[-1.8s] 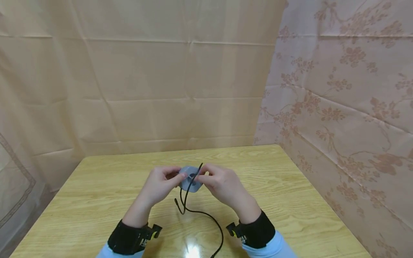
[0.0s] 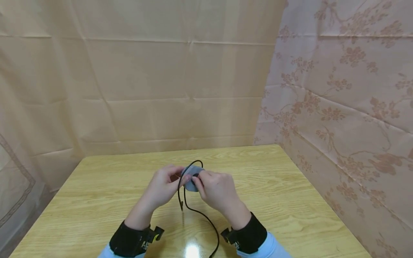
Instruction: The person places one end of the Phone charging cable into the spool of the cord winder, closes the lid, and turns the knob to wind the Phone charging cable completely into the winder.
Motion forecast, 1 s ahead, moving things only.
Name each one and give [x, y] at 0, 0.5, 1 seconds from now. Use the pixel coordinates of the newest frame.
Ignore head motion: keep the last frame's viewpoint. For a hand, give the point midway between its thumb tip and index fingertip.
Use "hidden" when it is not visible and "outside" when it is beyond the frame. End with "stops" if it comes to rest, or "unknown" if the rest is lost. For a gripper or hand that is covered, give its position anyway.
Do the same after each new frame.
gray hexagonal cord winder: [192, 178] [192, 175] [192, 169]
right hand: [199, 182] [198, 180] [198, 173]

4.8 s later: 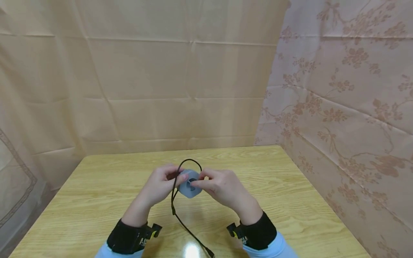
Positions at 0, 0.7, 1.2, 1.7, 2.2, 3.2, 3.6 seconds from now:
gray hexagonal cord winder: [189, 183] [190, 188] [190, 186] [191, 179] [193, 176] [194, 175] [193, 171]
black phone charging cable: [174, 196] [176, 201] [175, 200] [181, 198] [185, 194] [191, 194] [193, 190]
right hand: [197, 186] [193, 191] [193, 189] [196, 183] [199, 181] [199, 182] [199, 176]

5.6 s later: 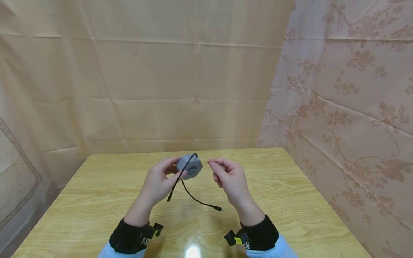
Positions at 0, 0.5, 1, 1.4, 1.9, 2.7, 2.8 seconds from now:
black phone charging cable: [184, 186] [181, 187] [182, 188] [182, 190] [189, 192] [197, 190] [198, 189]
left hand: [186, 166] [184, 165] [184, 166] [185, 169] [188, 174] [192, 175] [192, 175]
right hand: [209, 163] [211, 167] [206, 176] [199, 177] [196, 177] [200, 178] [200, 177]

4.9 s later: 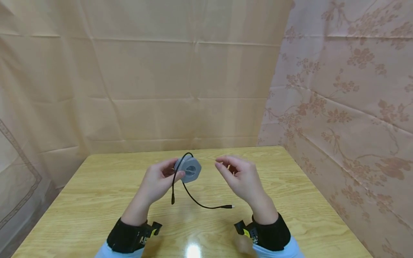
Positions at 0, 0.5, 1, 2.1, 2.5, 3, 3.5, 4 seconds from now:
gray hexagonal cord winder: [188, 169] [188, 173] [190, 178] [192, 181] [193, 179] [192, 176] [194, 175] [195, 167]
black phone charging cable: [185, 187] [183, 190] [182, 195] [185, 197] [187, 196] [189, 194] [192, 194] [192, 150]
left hand: [184, 167] [185, 169] [189, 173] [191, 177] [191, 175] [191, 173] [193, 174] [192, 168]
right hand: [216, 164] [214, 170] [204, 179] [194, 185] [196, 182] [198, 180] [200, 181] [201, 173]

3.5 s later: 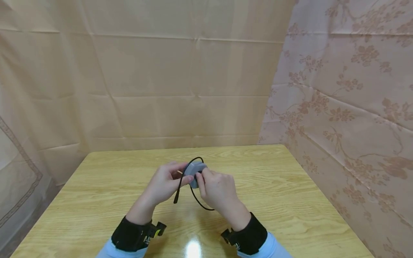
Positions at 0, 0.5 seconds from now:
black phone charging cable: [192, 192] [193, 148]
right hand: [201, 180] [201, 171]

